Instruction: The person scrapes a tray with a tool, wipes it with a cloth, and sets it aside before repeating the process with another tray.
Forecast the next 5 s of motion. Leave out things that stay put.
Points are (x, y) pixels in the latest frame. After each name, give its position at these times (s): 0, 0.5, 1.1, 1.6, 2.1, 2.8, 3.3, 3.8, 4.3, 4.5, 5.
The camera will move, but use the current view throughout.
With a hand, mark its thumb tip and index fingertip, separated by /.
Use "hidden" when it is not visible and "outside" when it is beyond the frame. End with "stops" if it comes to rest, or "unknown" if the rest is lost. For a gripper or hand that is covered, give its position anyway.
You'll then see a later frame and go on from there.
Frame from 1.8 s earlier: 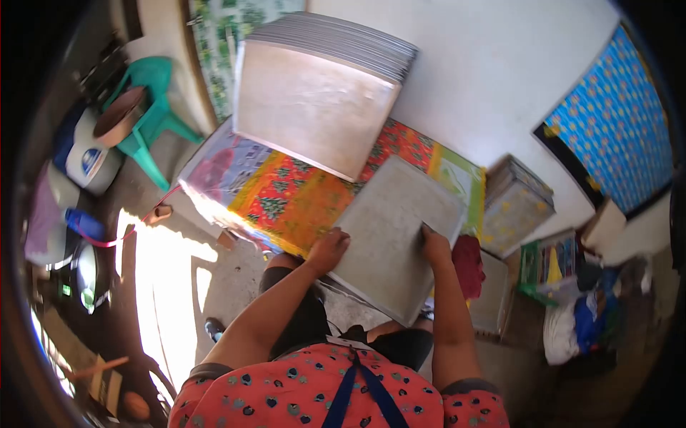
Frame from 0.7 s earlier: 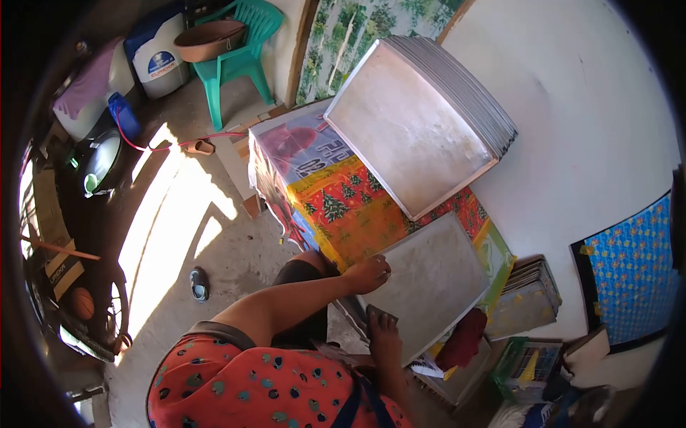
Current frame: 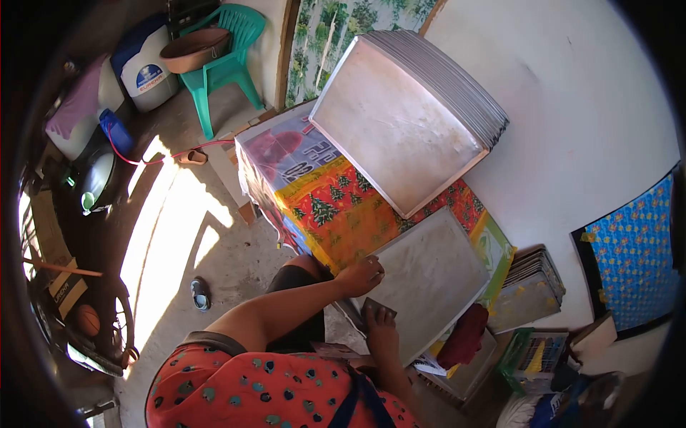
dark square scraper: (378, 312) (387, 292) (412, 273) (428, 262) (402, 290) (426, 274) (449, 279) (410, 308) (416, 322) (412, 319) (432, 310)
right hand: (371, 327)/(373, 306) (378, 303)/(380, 281) (404, 278)/(407, 265) (423, 267)/(426, 255) (394, 299)/(398, 280) (419, 279)/(424, 265) (444, 284)/(448, 276) (400, 315)/(408, 299) (405, 328)/(416, 312) (400, 328)/(410, 311) (424, 315)/(434, 303)

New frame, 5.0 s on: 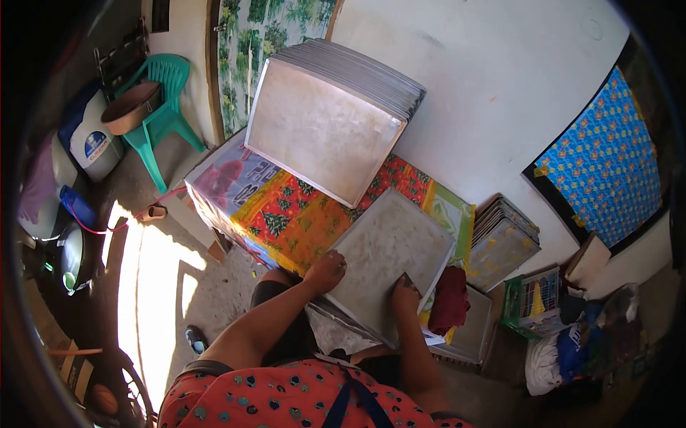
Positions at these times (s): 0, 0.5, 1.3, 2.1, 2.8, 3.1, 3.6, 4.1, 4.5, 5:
dark square scraper: (406, 284) (415, 266) (386, 278) (359, 278) (371, 285) (392, 253) (383, 276) (360, 293) (405, 257) (382, 257)
right hand: (400, 290)/(406, 277) (412, 274)/(411, 262) (378, 287)/(381, 271) (353, 292)/(351, 272) (362, 296)/(363, 280) (387, 260)/(389, 250) (374, 285)/(380, 269) (357, 299)/(357, 280) (400, 258)/(402, 256) (380, 268)/(381, 257)

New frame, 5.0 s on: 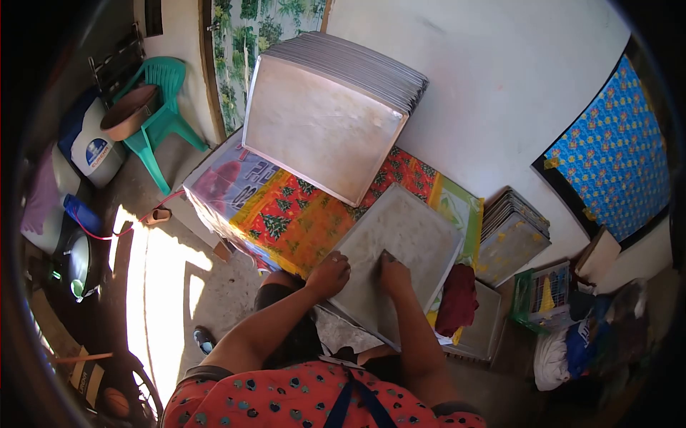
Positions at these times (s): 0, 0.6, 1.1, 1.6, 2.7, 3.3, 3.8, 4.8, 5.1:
gray metal baking tray: (392, 262) (392, 261) (391, 260) (391, 262) (391, 259) (391, 261) (386, 264) (378, 281) (374, 283)
dark square scraper: (387, 258) (375, 265) (369, 290) (374, 270) (405, 270) (379, 276) (412, 260) (359, 265) (374, 224)
left hand: (348, 271)/(348, 268) (349, 271)/(347, 268) (348, 271)/(347, 268) (348, 271)/(347, 269) (349, 270)/(347, 267) (348, 271)/(346, 268) (345, 312)/(361, 299) (341, 319)/(340, 286) (342, 319)/(341, 286)
right hand: (385, 270)/(385, 257) (375, 276)/(376, 263) (358, 299)/(363, 283) (371, 280)/(365, 262) (397, 282)/(397, 262) (373, 284)/(372, 266) (407, 269)/(410, 256) (356, 279)/(349, 260) (372, 236)/(370, 222)

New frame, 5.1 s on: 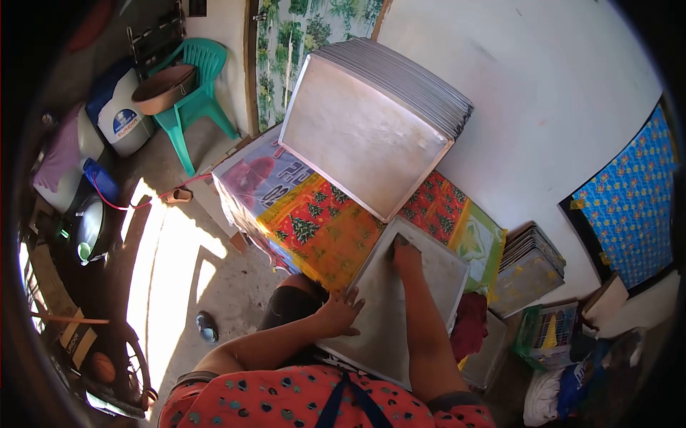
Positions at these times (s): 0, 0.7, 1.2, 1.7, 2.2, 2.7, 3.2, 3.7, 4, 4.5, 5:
dark square scraper: (401, 243) (403, 245) (433, 262) (401, 324) (431, 291) (436, 280) (406, 339) (440, 280) (408, 332) (422, 308) (446, 271)
right hand: (398, 254)/(397, 240) (397, 250)/(398, 240) (433, 268)/(433, 258) (392, 338)/(394, 318) (424, 297)/(427, 284) (433, 289)/(434, 273) (399, 350)/(398, 330) (436, 287)/(437, 277) (401, 342)/(402, 324) (413, 319)/(415, 301) (444, 282)/(442, 267)

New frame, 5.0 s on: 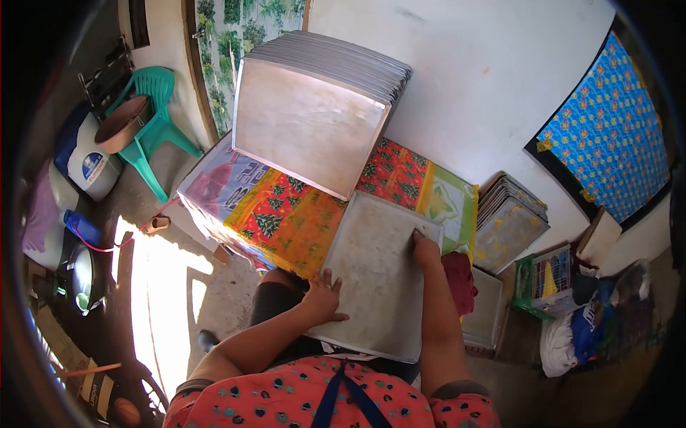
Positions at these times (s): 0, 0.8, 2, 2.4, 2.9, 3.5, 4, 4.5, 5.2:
dark square scraper: (418, 236) (419, 235) (406, 288) (424, 238) (421, 229) (400, 220) (403, 281) (424, 296) (391, 294)
left hand: (346, 318)/(337, 279) (345, 320)/(338, 279) (355, 309)/(370, 270) unknown
right hand: (418, 247)/(414, 233) (415, 247)/(409, 234) (405, 299)/(400, 280) (421, 247)/(416, 231) (421, 235)/(415, 220) (397, 227)/(393, 214) (405, 294)/(404, 281) (424, 304)/(424, 296) (399, 314)/(394, 293)

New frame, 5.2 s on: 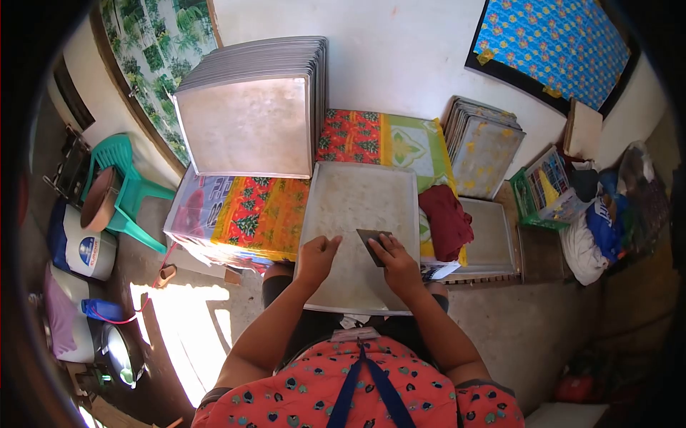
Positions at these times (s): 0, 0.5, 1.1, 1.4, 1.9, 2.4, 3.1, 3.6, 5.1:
gray metal baking tray: (360, 235) (360, 235) (360, 235) (360, 235) (357, 230) (357, 235) (360, 235) (357, 234) (386, 232)
dark square scraper: (374, 245) (348, 256) (354, 246) (354, 246) (354, 246) (354, 246) (357, 250) (342, 249) (257, 221)
maroon cloth: (445, 220) (445, 220) (441, 217) (443, 219) (361, 254) (408, 213) (411, 236) (411, 236) (364, 263)
left hand: (336, 239)/(333, 240) (337, 257)/(343, 261) (341, 274)/(336, 253) (348, 280)/(346, 256) (351, 282)/(348, 262) (349, 281)/(346, 258) (352, 273)/(360, 228) (336, 246)/(330, 245) (331, 276)/(327, 277)
right hand: (388, 261)/(373, 241) (376, 268)/(376, 235) (448, 209)/(450, 203) (436, 218)/(446, 198) (353, 260)/(343, 238) (395, 202)/(399, 192) (391, 261)/(399, 238) (396, 264)/(400, 245) (339, 266)/(336, 243)

